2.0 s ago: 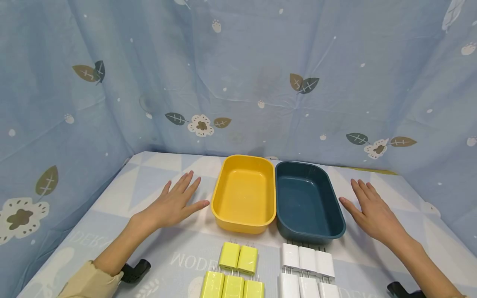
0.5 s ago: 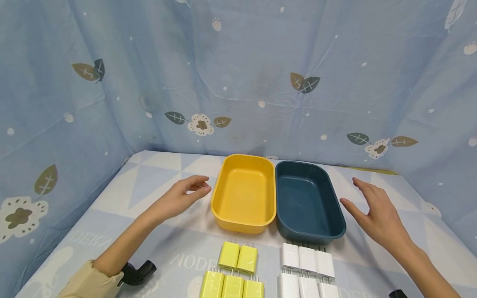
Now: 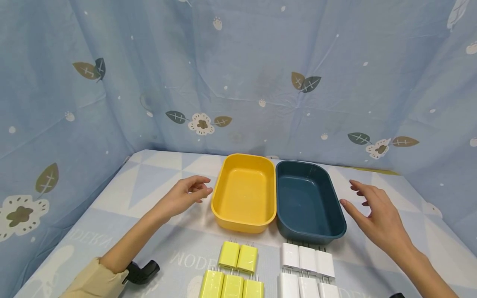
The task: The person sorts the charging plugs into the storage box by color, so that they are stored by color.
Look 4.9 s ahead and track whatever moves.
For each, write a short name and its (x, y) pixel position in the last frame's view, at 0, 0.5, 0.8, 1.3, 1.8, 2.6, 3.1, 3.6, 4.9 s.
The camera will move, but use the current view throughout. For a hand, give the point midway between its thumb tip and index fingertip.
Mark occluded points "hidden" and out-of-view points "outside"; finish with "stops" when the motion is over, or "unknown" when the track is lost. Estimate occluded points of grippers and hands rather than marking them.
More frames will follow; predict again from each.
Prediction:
left hand: (209, 186) (211, 190) (212, 194) (211, 198) stops
right hand: (345, 195) (341, 198) (334, 200) (328, 204) (320, 206) (305, 215) (291, 228) (273, 247) (249, 264)

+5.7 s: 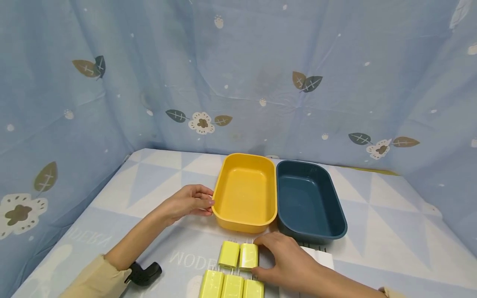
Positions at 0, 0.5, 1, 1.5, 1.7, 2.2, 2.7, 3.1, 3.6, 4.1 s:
yellow charging plug: (249, 256) (252, 253) (253, 236) (253, 210) (248, 203) (237, 195) (231, 196) (228, 199) (233, 211) (234, 212)
right hand: (248, 259) (251, 255) (256, 240) (254, 214) (250, 208) (238, 199) (231, 200) (228, 203) (227, 207) (230, 201)

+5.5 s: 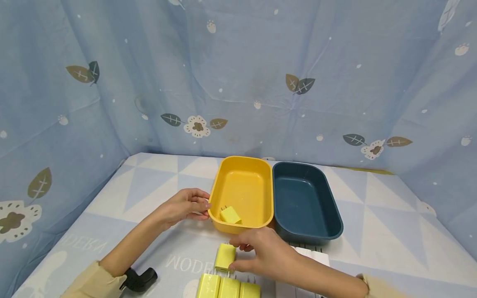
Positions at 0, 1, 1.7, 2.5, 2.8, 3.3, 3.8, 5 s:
yellow charging plug: (225, 257) (226, 257) (230, 255) (236, 245) (241, 232) (250, 213) (250, 203) (251, 216)
right hand: (226, 260) (228, 266) (229, 261) (236, 248) (242, 236) (252, 216) (250, 206) (244, 205)

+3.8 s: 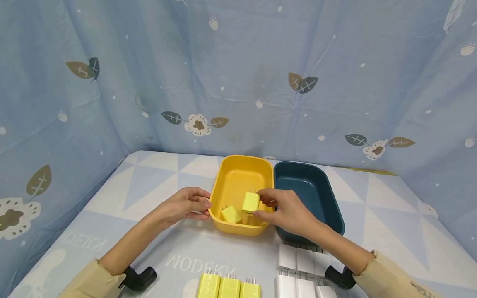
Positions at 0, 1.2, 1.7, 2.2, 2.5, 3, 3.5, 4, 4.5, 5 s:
yellow charging plug: (251, 203) (252, 215) stops
yellow charging plug: (250, 291) (250, 291) (250, 291) (250, 291) (250, 291) (250, 291) (250, 291) (251, 291) (254, 282) (259, 248)
right hand: (251, 206) (245, 204) (249, 204) (254, 212) (256, 235) (253, 293) outside outside (253, 284) (259, 252)

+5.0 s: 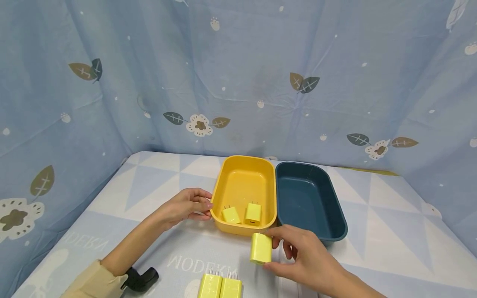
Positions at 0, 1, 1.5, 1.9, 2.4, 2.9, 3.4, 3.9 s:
yellow charging plug: (261, 248) (258, 196) (259, 189) (259, 189) (260, 195) stops
right hand: (260, 253) (259, 200) (259, 192) (258, 192) (258, 193) (259, 196) (258, 204) (250, 223)

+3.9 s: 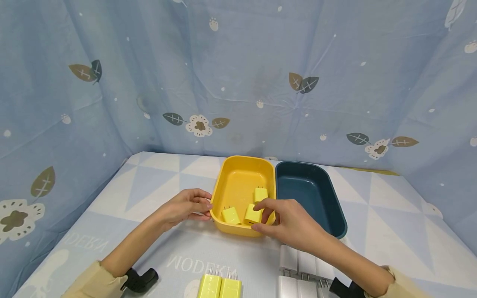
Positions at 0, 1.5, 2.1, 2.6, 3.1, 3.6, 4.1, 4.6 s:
yellow charging plug: (231, 290) (231, 290) (231, 290) (231, 290) (233, 284) (239, 259) (252, 221) (251, 198)
right hand: (250, 223) (230, 295) (230, 295) (230, 295) (231, 287) (237, 260) (252, 226) (251, 202)

